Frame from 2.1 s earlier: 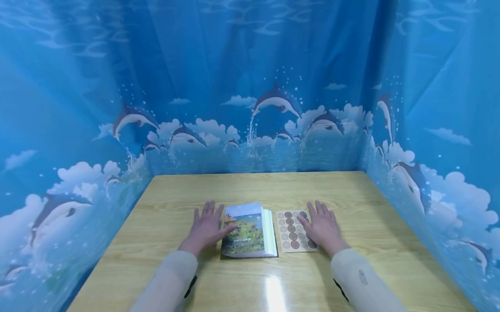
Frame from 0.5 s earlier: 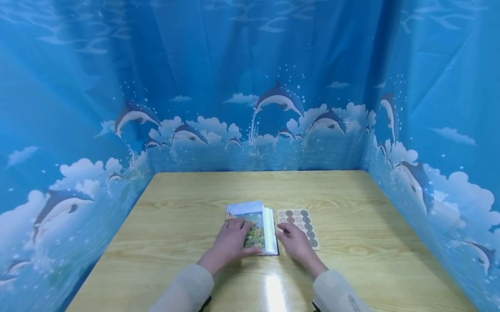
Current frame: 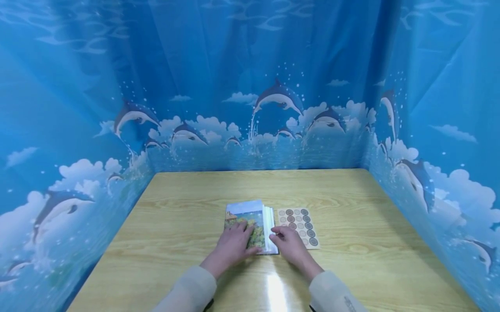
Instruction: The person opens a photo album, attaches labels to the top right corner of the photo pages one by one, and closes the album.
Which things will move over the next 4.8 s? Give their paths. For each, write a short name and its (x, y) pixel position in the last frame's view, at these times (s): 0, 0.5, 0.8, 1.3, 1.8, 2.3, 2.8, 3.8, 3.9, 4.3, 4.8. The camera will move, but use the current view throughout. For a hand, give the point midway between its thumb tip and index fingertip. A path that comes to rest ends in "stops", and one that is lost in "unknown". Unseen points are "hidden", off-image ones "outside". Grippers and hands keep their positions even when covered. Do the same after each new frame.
photo album: (251, 228) (250, 227) (250, 227) (248, 227) (248, 227) (244, 227) (233, 226) (230, 228) stops
left hand: (257, 237) (256, 236) (253, 235) (247, 231) (233, 224) (214, 222) (192, 226) (191, 232) (198, 231) (231, 230) (249, 239)

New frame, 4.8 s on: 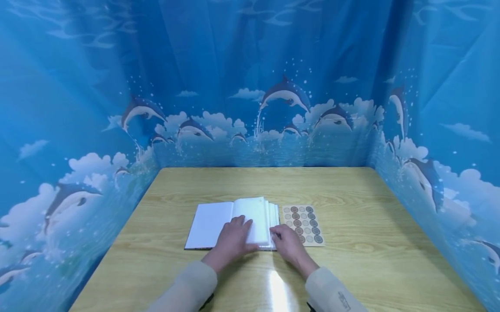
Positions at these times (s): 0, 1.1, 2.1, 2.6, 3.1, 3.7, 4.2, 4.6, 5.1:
photo album: (234, 224) (234, 224) (234, 225) (234, 225) (233, 224) (234, 225) (234, 225) (237, 225) (245, 225)
left hand: (254, 235) (256, 237) (256, 239) (255, 238) (254, 234) (246, 225) (230, 219) (212, 217) (205, 230)

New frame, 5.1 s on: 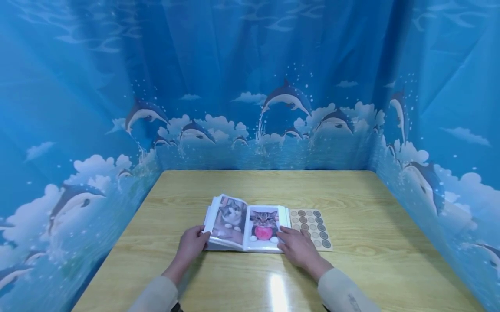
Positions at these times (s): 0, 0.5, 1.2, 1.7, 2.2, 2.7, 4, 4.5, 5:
photo album: (246, 227) (254, 231) (260, 235) stops
sheet of round stickers: (309, 230) (318, 232) (325, 235) stops
left hand: (207, 232) (216, 246) (220, 252) (212, 247) (218, 231) (236, 219) (316, 231) (312, 238) (312, 244)
right hand: (276, 240) (287, 244) (293, 248) (295, 246) (307, 236) (322, 227) (337, 225) (337, 226) (339, 231)

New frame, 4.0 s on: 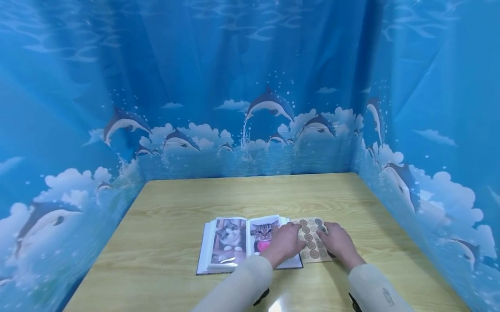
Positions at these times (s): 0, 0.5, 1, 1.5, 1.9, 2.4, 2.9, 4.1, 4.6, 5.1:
sheet of round stickers: (314, 239) (314, 239) (314, 239) (311, 236) (310, 228) (303, 219) (289, 217) (267, 219) (265, 218) (261, 216)
left hand: (303, 235) (299, 242) (300, 248) (302, 242) (304, 231) (296, 221) (278, 220) (255, 225) (257, 231) (258, 232)
right hand: (322, 227) (323, 228) (325, 234) (321, 231) (315, 222) (311, 213) (299, 212) (283, 213) (281, 209) (279, 208)

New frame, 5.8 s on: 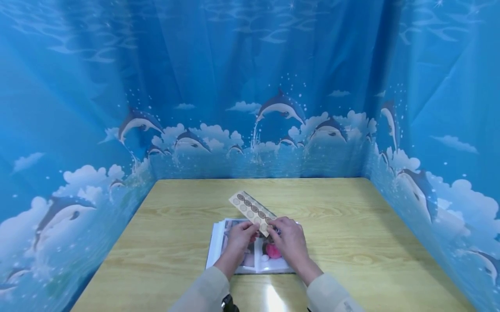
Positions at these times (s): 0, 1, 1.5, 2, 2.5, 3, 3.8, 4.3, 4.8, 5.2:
sheet of round stickers: (255, 212) (249, 211) (247, 208) (249, 208) (247, 209) (249, 207) (240, 210) (208, 210) (191, 218) (186, 221)
left hand: (259, 225) (261, 228) (263, 229) (263, 229) (264, 228) (262, 228) (247, 221) (216, 220) (197, 223) (185, 230)

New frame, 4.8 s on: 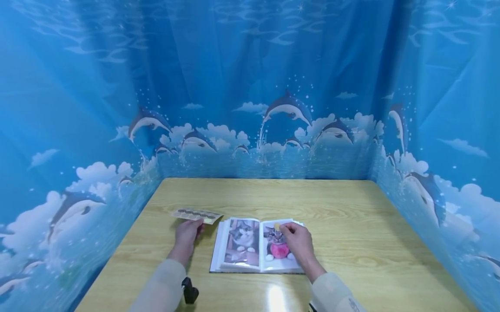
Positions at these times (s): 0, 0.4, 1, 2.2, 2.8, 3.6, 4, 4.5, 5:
round tan sticker: (277, 227) (277, 227) (277, 225) (270, 220) (261, 220) (257, 219) (256, 219) (254, 223) hidden
left hand: (203, 222) (191, 228) (211, 221) (245, 248) stops
right hand: (280, 228) (280, 228) (279, 226) (272, 220) (263, 220) (257, 218) (256, 219) (253, 225) (252, 226)

